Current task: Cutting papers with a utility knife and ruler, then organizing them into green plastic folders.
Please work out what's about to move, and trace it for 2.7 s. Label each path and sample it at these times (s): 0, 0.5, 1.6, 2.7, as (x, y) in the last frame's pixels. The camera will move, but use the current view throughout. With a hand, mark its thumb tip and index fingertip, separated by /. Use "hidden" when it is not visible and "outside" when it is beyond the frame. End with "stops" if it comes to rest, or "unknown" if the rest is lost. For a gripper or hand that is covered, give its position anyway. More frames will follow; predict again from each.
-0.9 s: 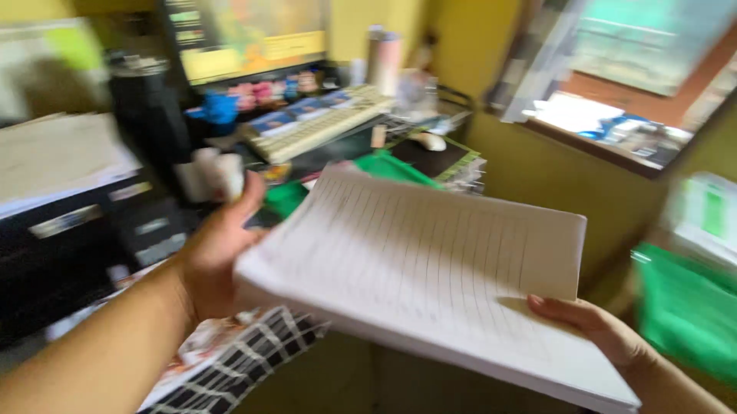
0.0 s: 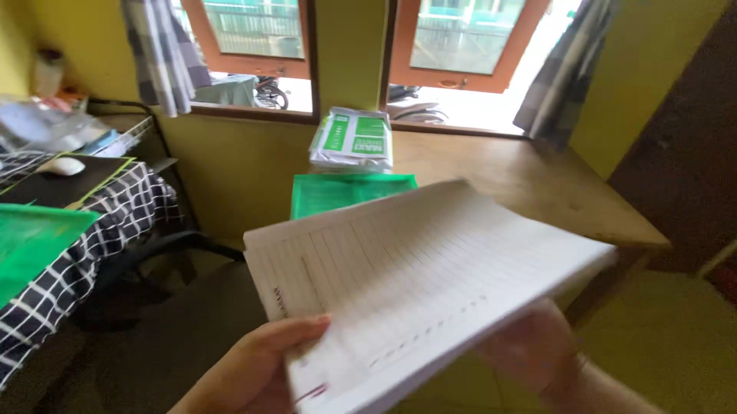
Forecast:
stack of white printed paper forms: (409, 287) (390, 208) (201, 252) (123, 297)
left hand: (329, 316)/(355, 311) (359, 219)/(371, 224) outside/(62, 316) outside
right hand: (492, 308)/(467, 287) (448, 223)/(431, 230) (246, 246)/(254, 235) (161, 291)/(202, 276)

